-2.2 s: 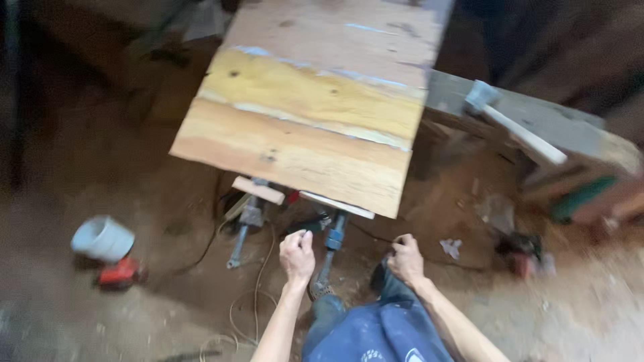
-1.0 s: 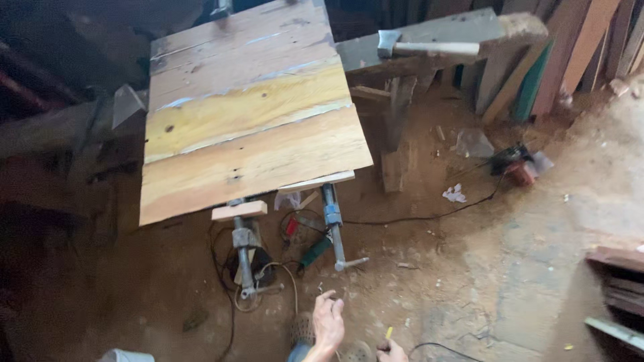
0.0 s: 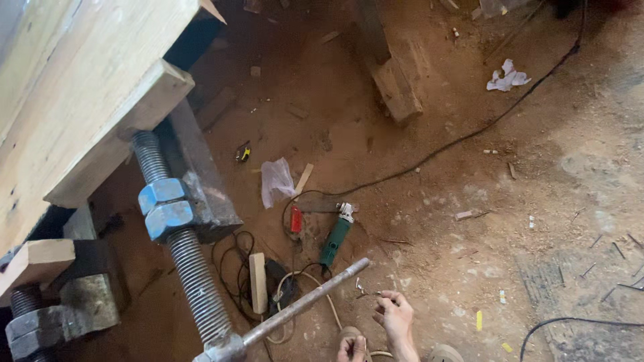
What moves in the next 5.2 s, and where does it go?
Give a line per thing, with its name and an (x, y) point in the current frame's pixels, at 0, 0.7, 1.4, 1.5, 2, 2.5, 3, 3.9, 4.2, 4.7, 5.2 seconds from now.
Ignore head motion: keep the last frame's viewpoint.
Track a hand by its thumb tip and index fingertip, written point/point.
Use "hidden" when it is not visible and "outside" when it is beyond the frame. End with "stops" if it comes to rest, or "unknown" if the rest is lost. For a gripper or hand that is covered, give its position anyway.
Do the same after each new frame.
short steel bolt handle: (297, 307) outside (182, 353) (182, 346) (160, 349) (342, 357) outside outside outside stops
clamp screw with blue nut: (186, 251) (180, 241) (156, 239) (168, 241) (155, 231) (281, 267) (234, 281) (191, 283) (177, 288) stops
left hand: (363, 326)/(368, 329) outside/(65, 359) unknown
right hand: (383, 299)/(383, 294) (321, 234)/(315, 273) (241, 315)/(272, 321) (227, 320)/(235, 331) (241, 340)/(226, 356) (297, 326)/(301, 326) (358, 309)/(386, 286) (370, 286)/(396, 272) outside outside outside

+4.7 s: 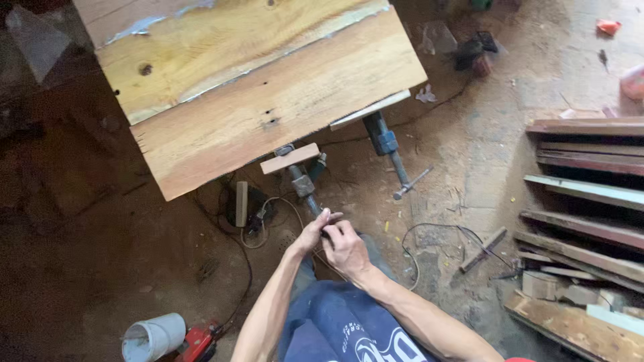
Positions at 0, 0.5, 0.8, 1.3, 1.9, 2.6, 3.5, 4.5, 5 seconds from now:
long steel rod handle: (333, 217) (330, 226) (327, 233) (343, 241) (342, 236) (347, 235) (367, 215) (343, 225) (344, 227)
clamp screw with grey nut: (311, 201) (308, 203) (303, 202) (301, 206) (302, 203) (299, 202) (300, 205) stops
left hand: (325, 211)/(343, 217) (324, 211)/(333, 212) (331, 215)/(336, 223) (337, 208)/(331, 220) (338, 208)/(332, 221) (334, 205)/(329, 219) (323, 214)/(323, 226) (283, 221)/(318, 217) (293, 238)/(304, 226)
right hand: (325, 240)/(326, 230) (327, 255)/(328, 250) (327, 240)/(322, 238) (349, 201)/(344, 214) (353, 197)/(352, 213) (361, 193)/(363, 209) (395, 170)/(393, 183) (364, 181)/(361, 194) (372, 185)/(376, 198)

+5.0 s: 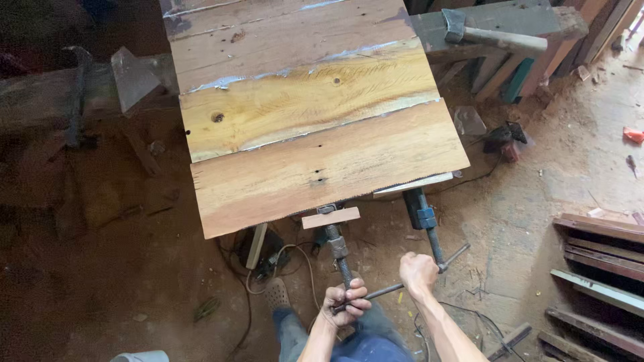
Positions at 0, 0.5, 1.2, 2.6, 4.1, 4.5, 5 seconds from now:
long steel rod handle: (384, 291) (384, 290) (375, 287) (494, 253) (501, 270) (435, 270) (457, 271)
clamp screw with blue nut: (431, 233) (431, 233) (431, 233) (473, 221) (497, 227) (467, 231) (459, 230)
clamp screw with grey nut: (342, 264) (346, 264) (344, 263) (384, 268) stops
left hand: (339, 296)/(350, 285) (349, 294)/(354, 285) (350, 292)/(353, 283) (413, 177)/(428, 159) (408, 186)/(423, 167) (402, 187)/(421, 169) (406, 190)/(430, 176)
right hand: (413, 251)/(414, 263) (413, 250)/(413, 261) (400, 249)/(402, 257) (501, 248)/(491, 247) (492, 261)/(491, 260) (423, 285)/(423, 278) (449, 260)/(459, 265)

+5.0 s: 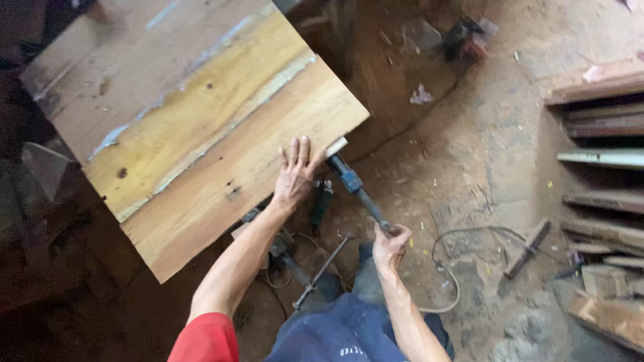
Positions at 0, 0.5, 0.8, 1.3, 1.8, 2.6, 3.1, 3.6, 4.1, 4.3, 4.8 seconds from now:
long steel rod handle: (390, 231) (365, 232) (357, 254) (355, 259) (413, 210) (413, 206) (407, 212) (382, 226) (348, 252) (347, 256) (355, 251)
clamp screw with blue nut: (362, 196) (363, 192) (358, 195) (352, 203) (355, 206) (350, 205) (354, 206) (358, 208) (357, 204) (356, 204) (354, 211)
left hand: (307, 171)/(322, 148) (306, 165)/(320, 145) (306, 167)/(320, 145) (306, 171)/(320, 151) (308, 176)/(321, 157) (331, 177)/(345, 163) (335, 176)/(331, 171) (334, 176)/(337, 173) (334, 177)/(336, 173) (334, 176)/(337, 173) (334, 182)/(335, 179)
right hand: (377, 223)/(394, 223) (363, 232)/(359, 231) (363, 242)/(364, 235) (350, 243)/(360, 241) (412, 188)/(408, 200) (422, 188)/(421, 181) (418, 179)/(417, 187) (377, 204)/(373, 213) (330, 245)/(330, 255) (323, 254)/(323, 264) (342, 249)/(345, 247)

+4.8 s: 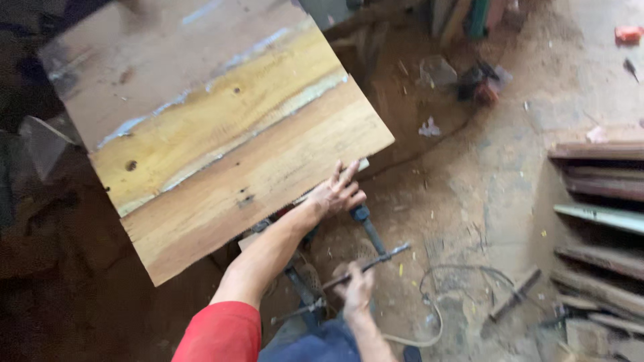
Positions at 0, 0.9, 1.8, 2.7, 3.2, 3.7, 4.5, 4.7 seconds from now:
long steel rod handle: (364, 267) (440, 226) (441, 230) (440, 237) (405, 231) (382, 256) (385, 256) hidden
clamp screw with blue nut: (368, 228) (371, 226) (365, 219) (366, 218) (363, 215) (368, 225) (362, 228) (362, 228)
left hand: (353, 197)/(354, 194) (356, 194)/(358, 191) (382, 242)/(384, 249) (384, 247)/(386, 250) (366, 246)/(371, 250) (331, 250)/(360, 252) (387, 240)/(377, 237) (388, 238)/(368, 236)
right hand: (352, 264)/(354, 263) (457, 203)/(458, 201) (460, 214)/(465, 215) (462, 221)/(470, 220) (408, 223)/(407, 223) (404, 212)/(406, 224) (378, 238)/(375, 250) (402, 257)/(397, 267)

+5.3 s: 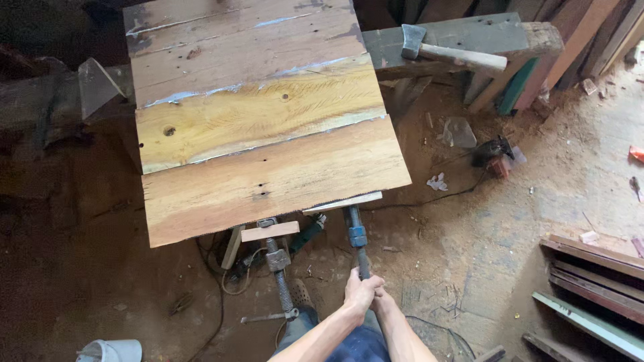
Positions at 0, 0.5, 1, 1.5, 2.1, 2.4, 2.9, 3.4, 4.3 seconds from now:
hatchet with wooden handle: (448, 54) (448, 54) (448, 54) (448, 54) (445, 70) (431, 77) (421, 73) (392, 83) (385, 74)
clamp screw with blue nut: (361, 252) (361, 253) (350, 264) (364, 269) (374, 273) stops
left hand: (379, 279)/(369, 270) (375, 280)/(366, 274) (369, 277)/(364, 282) (375, 272)/(369, 278) (384, 206)/(371, 202) (348, 146)/(336, 140) (339, 111)/(328, 105) (319, 156)/(307, 153) (322, 142)/(308, 144)
right hand: (359, 269)/(354, 265) (355, 261)/(348, 267) (342, 272)/(341, 277) (401, 240)/(396, 241) (461, 97)/(467, 66) (450, 90)/(451, 69) (429, 91)/(419, 81) (419, 96)/(405, 79) (395, 75)/(392, 64)

